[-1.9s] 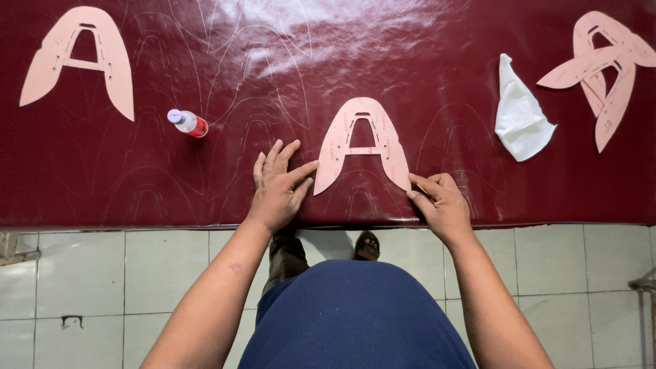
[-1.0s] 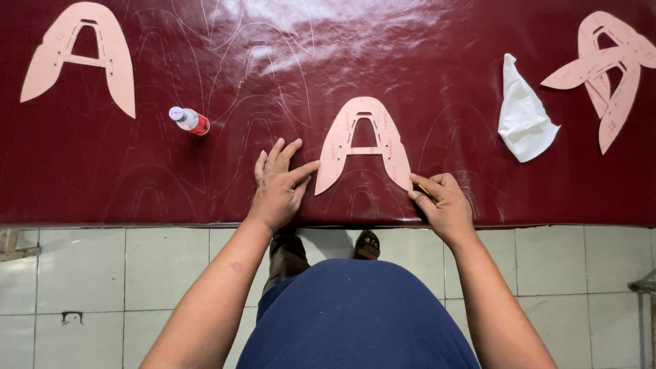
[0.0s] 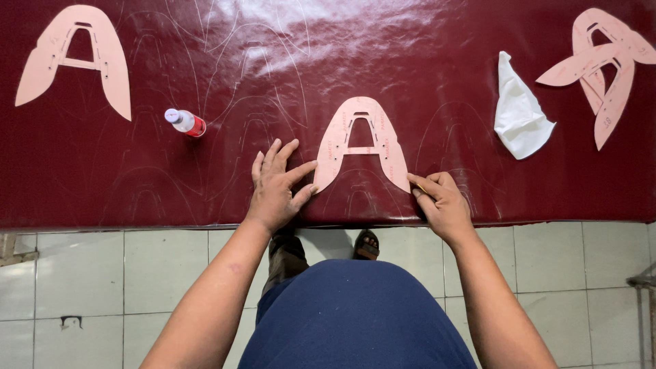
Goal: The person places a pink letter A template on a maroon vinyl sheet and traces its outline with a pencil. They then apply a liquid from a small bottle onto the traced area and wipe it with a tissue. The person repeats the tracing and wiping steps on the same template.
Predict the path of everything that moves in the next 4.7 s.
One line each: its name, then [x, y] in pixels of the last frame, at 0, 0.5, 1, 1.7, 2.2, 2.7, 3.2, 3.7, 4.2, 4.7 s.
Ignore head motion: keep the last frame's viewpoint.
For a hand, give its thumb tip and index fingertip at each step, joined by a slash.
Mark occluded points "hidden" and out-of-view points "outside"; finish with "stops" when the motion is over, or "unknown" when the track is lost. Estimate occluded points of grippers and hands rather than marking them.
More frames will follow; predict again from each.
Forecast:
thin yellow pencil: [421, 189] [422, 190] [426, 186] [423, 188] [416, 188] [390, 143] [318, 184] [319, 188] [355, 96] [403, 134]
left hand: [316, 190]/[315, 165] [315, 191]/[315, 166] [315, 191]/[315, 166] [315, 190]/[317, 165] [329, 184]/[329, 181] [380, 209]/[358, 158] [381, 207]/[374, 177] [385, 213]/[374, 174] [377, 201]/[370, 160] [378, 207]/[389, 175]
right hand: [416, 194]/[409, 178] [416, 194]/[409, 178] [413, 195]/[414, 177] [409, 197]/[410, 180] [409, 196]/[409, 179] [388, 148]/[386, 145] [321, 179]/[318, 178] [320, 187]/[321, 186] [349, 96]/[353, 96] [403, 131]/[405, 130]

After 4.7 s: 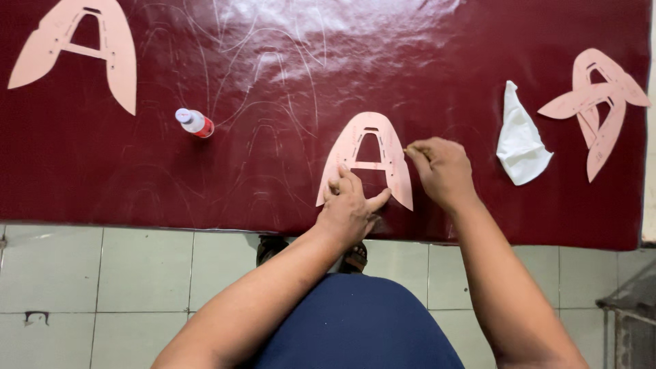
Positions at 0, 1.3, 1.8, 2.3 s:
thin yellow pencil: [408, 151] [394, 170] [391, 172] [392, 156]
left hand: [376, 220]/[389, 189] [332, 199]/[344, 179] [329, 200]/[341, 180] [328, 195]/[338, 182]
right hand: [409, 149]/[410, 147] [394, 173]/[396, 172] [391, 173]/[392, 171] [388, 155]/[391, 155]

